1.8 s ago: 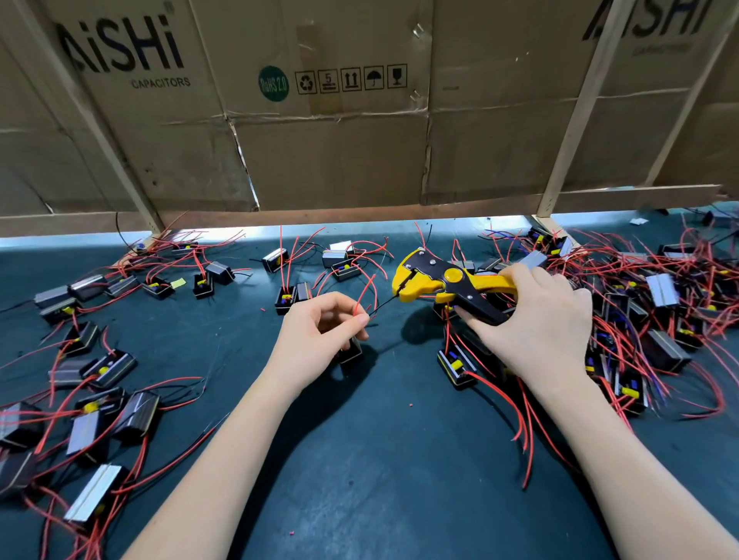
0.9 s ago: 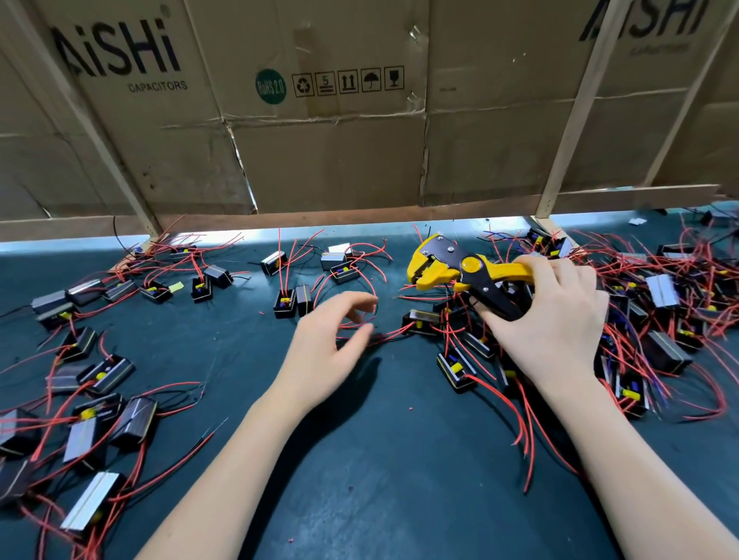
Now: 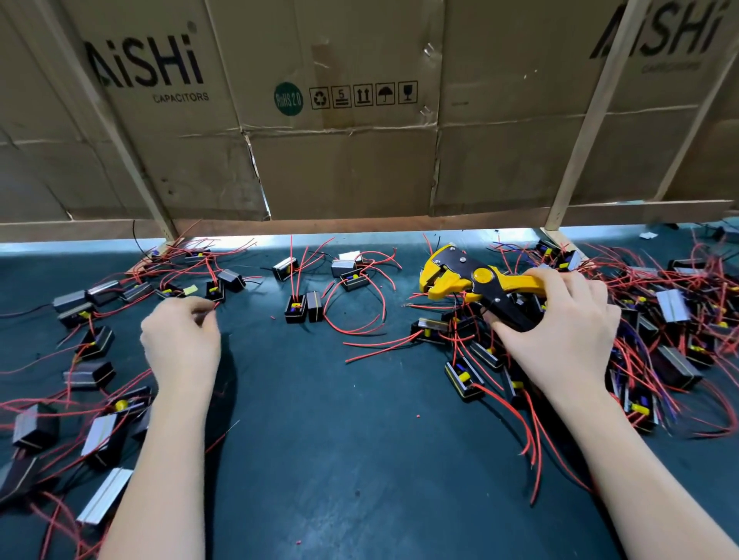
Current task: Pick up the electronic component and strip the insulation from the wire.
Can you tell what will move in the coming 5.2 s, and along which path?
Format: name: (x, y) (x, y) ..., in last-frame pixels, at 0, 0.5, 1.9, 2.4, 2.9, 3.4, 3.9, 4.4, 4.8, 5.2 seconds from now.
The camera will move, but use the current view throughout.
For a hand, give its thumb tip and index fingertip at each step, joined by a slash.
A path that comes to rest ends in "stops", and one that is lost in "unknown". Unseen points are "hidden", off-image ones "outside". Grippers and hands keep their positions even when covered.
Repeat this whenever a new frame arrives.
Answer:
yellow and black wire stripper: (480, 281) (478, 282) (436, 303) (448, 294) (453, 300) (440, 303) (439, 303) (437, 306) (442, 300) (474, 280)
black component with red wires: (263, 367) (338, 363) (366, 377) (364, 379) (362, 374) (361, 372) (361, 374) (361, 377) (360, 380) (364, 363)
left hand: (204, 313)/(212, 305) (347, 314)/(348, 318) (380, 329)/(365, 330) (388, 341)/(377, 336) (385, 342)/(388, 349) (379, 334)/(380, 341) (375, 333)/(375, 342) (374, 337)/(375, 343) (376, 339)/(376, 347) (378, 344)/(367, 347)
right hand: (491, 312)/(531, 280) (487, 313)/(526, 281) (448, 330)/(485, 308) (463, 321)/(500, 294) (472, 330)/(505, 293) (458, 327)/(492, 296) (453, 328)/(487, 298) (447, 328)/(483, 309) (458, 327)/(491, 324) (480, 308)/(522, 279)

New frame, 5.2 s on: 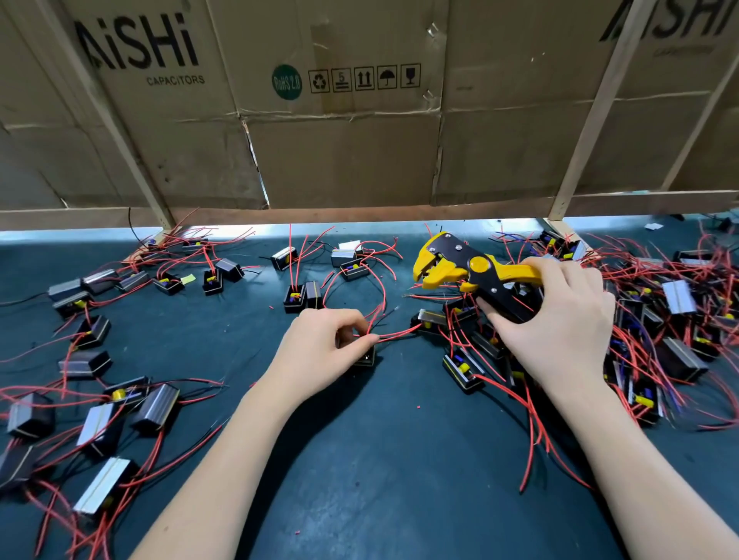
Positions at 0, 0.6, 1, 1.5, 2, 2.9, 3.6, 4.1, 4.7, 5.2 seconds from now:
yellow and black wire stripper: (477, 270) (473, 279) (469, 281) (461, 287) (459, 288) (471, 280) (468, 281) (454, 289) stops
black component with red wires: (364, 353) (414, 334) stops
black component with red wires: (212, 282) (212, 282) (212, 282) (243, 294) (273, 306) (377, 361) (381, 371) (389, 357) stops
left hand: (378, 335)/(367, 338) (194, 311)/(152, 305) (237, 286)/(233, 287) (234, 278)/(224, 287) (293, 310)/(294, 307) (384, 323)/(383, 311) (398, 346)/(378, 354) (390, 321)/(397, 326) (391, 317)/(398, 325) (393, 323)/(398, 329)
right hand: (482, 299)/(526, 269) (486, 314)/(523, 277) (483, 318)/(516, 278) (476, 319)/(510, 280) (477, 317)/(511, 280) (481, 310)/(519, 277) (480, 310)/(516, 277) (469, 317)/(504, 282) (461, 314)/(495, 294) (464, 319)/(501, 289)

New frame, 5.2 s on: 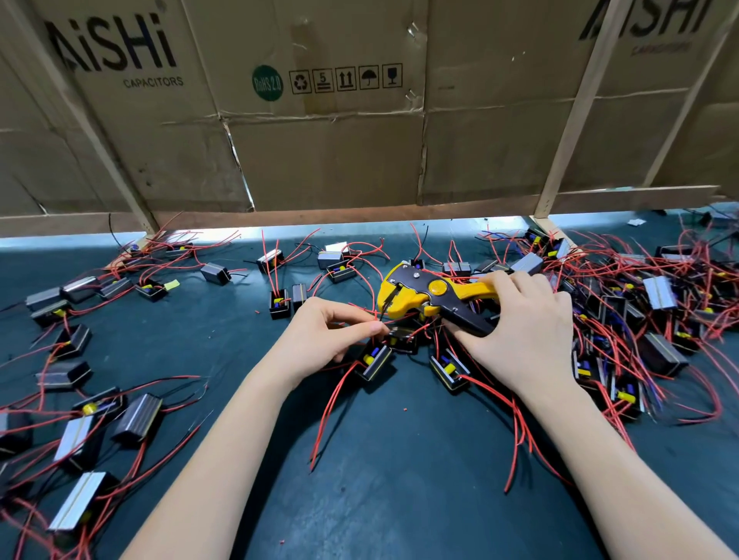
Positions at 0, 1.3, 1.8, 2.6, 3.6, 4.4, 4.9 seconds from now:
yellow and black wire stripper: (436, 292) (436, 292) (429, 298) (458, 275) (450, 282) (433, 289) (424, 296)
black component with red wires: (373, 363) (374, 367) (373, 370) (407, 368) stops
black component with red wires: (215, 274) (215, 274) (215, 274) (215, 274) hidden (354, 340) (355, 346)
left hand: (378, 325)/(383, 331) (380, 331)/(386, 342) (379, 332)/(383, 346) (334, 294)/(344, 271) (196, 302)/(183, 299) (368, 332)/(370, 331) (367, 332)/(370, 335)
right hand: (450, 320)/(485, 289) (448, 317)/(483, 287) (448, 320)/(474, 294) (469, 302)/(504, 270) (464, 312)/(498, 275) (450, 315)/(491, 262) (446, 318)/(481, 282)

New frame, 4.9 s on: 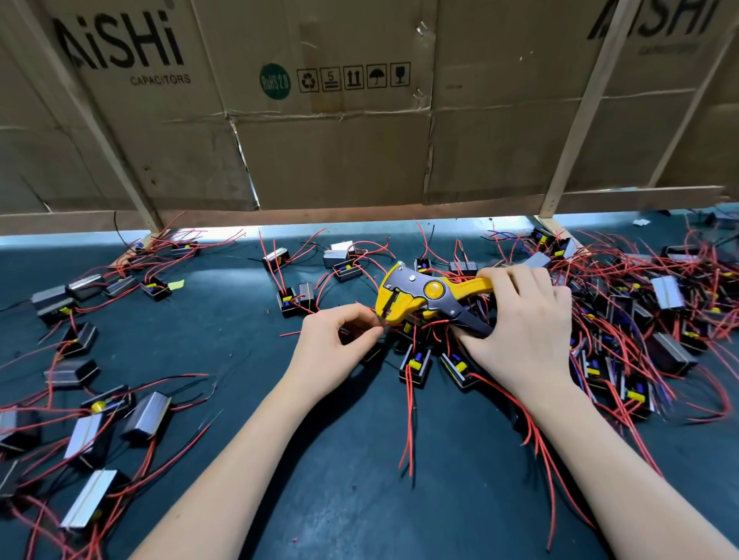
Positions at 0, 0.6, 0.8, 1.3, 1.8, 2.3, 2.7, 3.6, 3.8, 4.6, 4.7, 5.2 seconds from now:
yellow and black wire stripper: (433, 294) (435, 297) (437, 293) (443, 291) (442, 292) (438, 295) (437, 296) (516, 235) (531, 231) (524, 232) (522, 232) (503, 243)
black component with red wires: (365, 344) (365, 347) (364, 344) (363, 342) (364, 341) (364, 342) (364, 343) (422, 317) stops
black and silver component with red wires: (147, 418) (147, 418) (147, 418) (147, 418) (147, 418) (147, 418) (147, 418) (147, 418) (155, 418) (183, 418) (195, 415) (208, 409)
left hand: (376, 330)/(379, 334) (378, 333)/(379, 337) (382, 341)/(382, 338) (376, 326)/(374, 332) (373, 323)/(373, 329) (376, 325)/(375, 331) (382, 326)/(378, 329) (275, 300)/(276, 291) (217, 331)/(160, 336) (224, 354)/(171, 369) (242, 358)/(199, 364) (221, 323)/(204, 330)
right hand: (455, 317)/(490, 281) (464, 312)/(492, 304) (460, 310)/(493, 289) (462, 316)/(497, 281) (460, 319)/(496, 286) (455, 316)/(490, 300) (454, 322)/(488, 292) (496, 267)/(519, 261) (506, 263)/(526, 259) (504, 265)/(523, 259) (503, 265)/(523, 259) (489, 272)/(514, 271)

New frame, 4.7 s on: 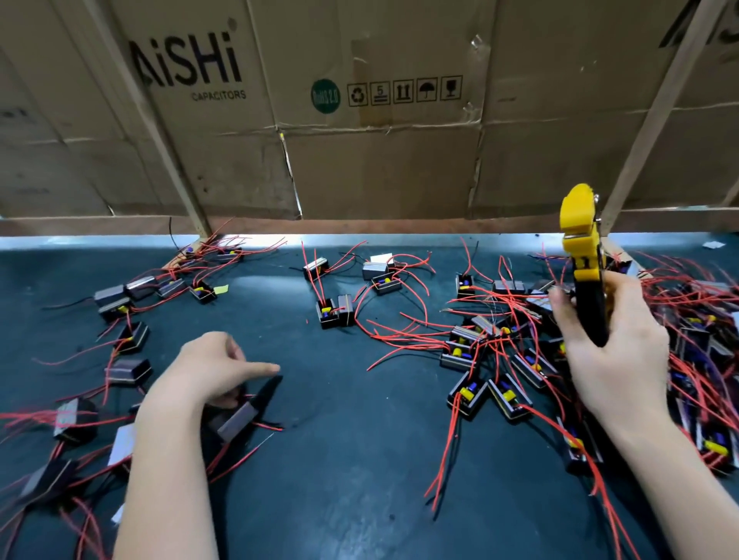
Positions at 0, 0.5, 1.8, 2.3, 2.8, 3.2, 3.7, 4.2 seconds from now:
yellow and black wire stripper: (584, 256) (561, 266) (508, 291) (480, 308) (476, 316) (479, 318) stops
black and silver component with red wires: hidden hidden (391, 365) (385, 356) (383, 360) (385, 369) (385, 375) (387, 381)
black and silver component with red wires: (234, 421) (246, 417) (347, 382) (370, 395) stops
left hand: (281, 367)/(240, 371) (262, 332)/(247, 338) (393, 326)/(402, 331) (417, 336)/(428, 351) (416, 338)/(420, 359) (410, 343)/(413, 359) (411, 337)/(417, 357) (413, 341)/(431, 368)
right hand: (562, 291)/(582, 284) (545, 297)/(571, 296) (506, 319)/(547, 305) (489, 334)/(533, 314) (487, 339)/(533, 323) (494, 345)/(536, 331) (499, 342)/(542, 342) (505, 348)/(545, 314)

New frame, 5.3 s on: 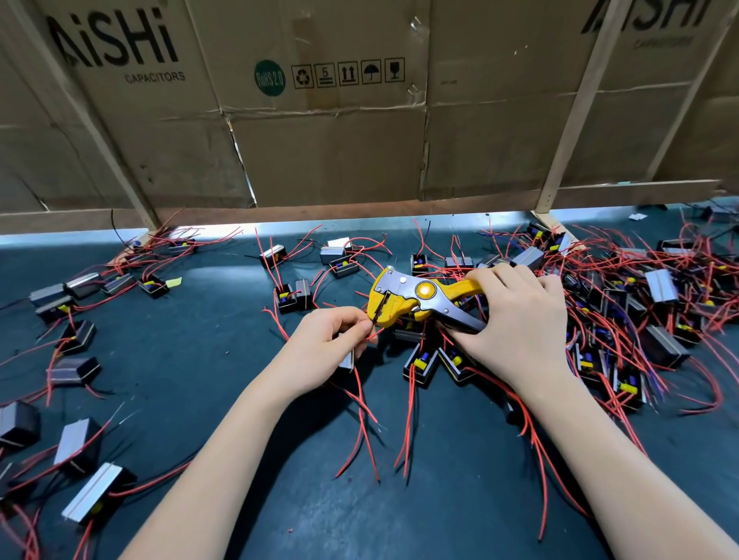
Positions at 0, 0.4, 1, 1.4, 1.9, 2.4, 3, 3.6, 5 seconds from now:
yellow and black wire stripper: (425, 296) (424, 296) (463, 269) (490, 238) (490, 239) (475, 250) (444, 274) (431, 277) (455, 271)
black and silver component with red wires: (345, 359) (344, 361) (396, 365) stops
black and silver component with red wires: (323, 367) (323, 367) (323, 367) (323, 367) (317, 351) (318, 359) (325, 352) (342, 356) (334, 355)
left hand: (368, 322)/(373, 343) (367, 323)/(372, 346) (361, 303)/(370, 283) (333, 325)/(311, 337) (336, 334)/(331, 335) (333, 322)/(342, 318) (345, 300)/(352, 303) (365, 305)/(368, 314) (355, 314)/(354, 321)
right hand: (445, 313)/(476, 291) (449, 318)/(486, 311) (472, 293)/(513, 263) (479, 266)/(524, 250) (481, 266)/(525, 250) (468, 278)/(514, 257) (446, 298)/(491, 278) (439, 300)/(479, 279) (458, 295)/(502, 270)

